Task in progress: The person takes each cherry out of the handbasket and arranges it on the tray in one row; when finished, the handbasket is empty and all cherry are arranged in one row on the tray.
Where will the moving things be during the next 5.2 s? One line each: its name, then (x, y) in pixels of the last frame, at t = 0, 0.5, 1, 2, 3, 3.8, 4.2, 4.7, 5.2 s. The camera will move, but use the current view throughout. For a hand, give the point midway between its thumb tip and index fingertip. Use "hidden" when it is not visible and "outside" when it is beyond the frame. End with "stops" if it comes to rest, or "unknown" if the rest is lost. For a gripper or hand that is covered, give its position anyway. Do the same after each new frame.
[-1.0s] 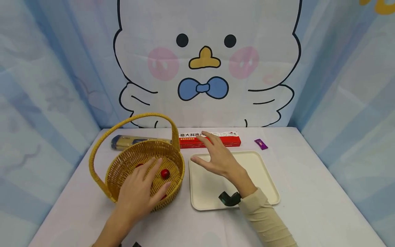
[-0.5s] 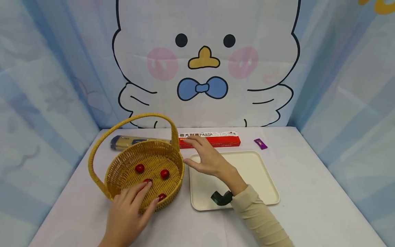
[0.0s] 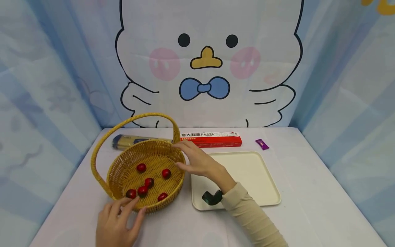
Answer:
red cherry: (166, 174) (166, 174) (166, 174) (161, 174) (170, 164) (188, 156) (195, 154) (197, 159) (197, 162)
right hand: (175, 155) (166, 162) (161, 167) (161, 177) (169, 165) (188, 158) (195, 156) (196, 160) (196, 162)

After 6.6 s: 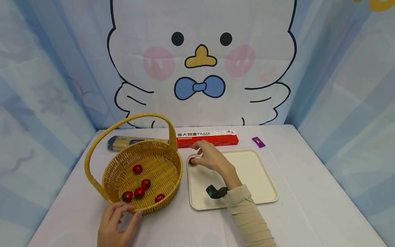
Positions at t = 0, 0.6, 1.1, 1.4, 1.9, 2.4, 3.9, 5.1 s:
red cherry: (146, 184) (146, 184) (146, 184) (146, 184) (146, 184) (146, 184) (153, 169) (189, 159)
right hand: (193, 154) (181, 155) (166, 160) (159, 163) (150, 172) (145, 179) (151, 173) (189, 160)

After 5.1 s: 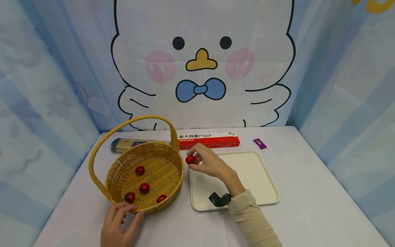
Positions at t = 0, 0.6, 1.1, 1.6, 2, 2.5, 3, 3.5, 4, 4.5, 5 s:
red cherry: (190, 160) (201, 157) (205, 158) stops
right hand: (190, 161) (201, 158) (205, 159) (204, 160) (203, 160) (204, 159) (202, 154) (190, 152) (172, 163) (161, 176) (158, 190)

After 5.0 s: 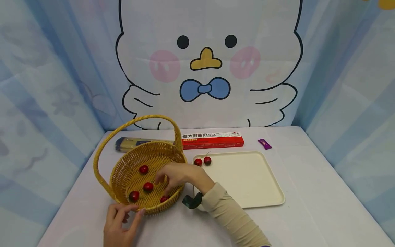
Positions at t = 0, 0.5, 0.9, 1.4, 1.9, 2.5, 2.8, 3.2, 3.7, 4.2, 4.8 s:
red cherry: (165, 199) (165, 199) (163, 199) (160, 195) (162, 185) (174, 174) (181, 167) (191, 162) (203, 156) (211, 154) (217, 157)
right hand: (162, 190) (164, 196) (165, 198) (162, 195) (163, 185) (173, 177) (179, 170) (191, 163) (202, 157) (210, 155) (216, 157)

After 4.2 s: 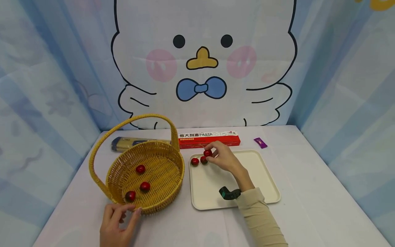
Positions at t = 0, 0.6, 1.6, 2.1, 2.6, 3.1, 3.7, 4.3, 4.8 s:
red cherry: (208, 153) (213, 156) (214, 159) stops
right hand: (207, 154) (212, 156) (213, 159) (210, 152) (189, 151) (167, 161) (150, 175) (145, 188) (147, 190)

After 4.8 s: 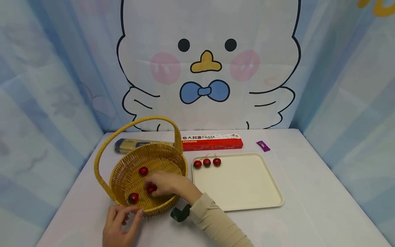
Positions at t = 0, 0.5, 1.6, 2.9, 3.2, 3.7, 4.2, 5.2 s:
red cherry: (151, 188) (153, 183) (181, 164) (220, 152) (224, 155) (227, 159) stops
right hand: (150, 192) (151, 186) (181, 164) (218, 153) (223, 155) (226, 159) (227, 160) (219, 147)

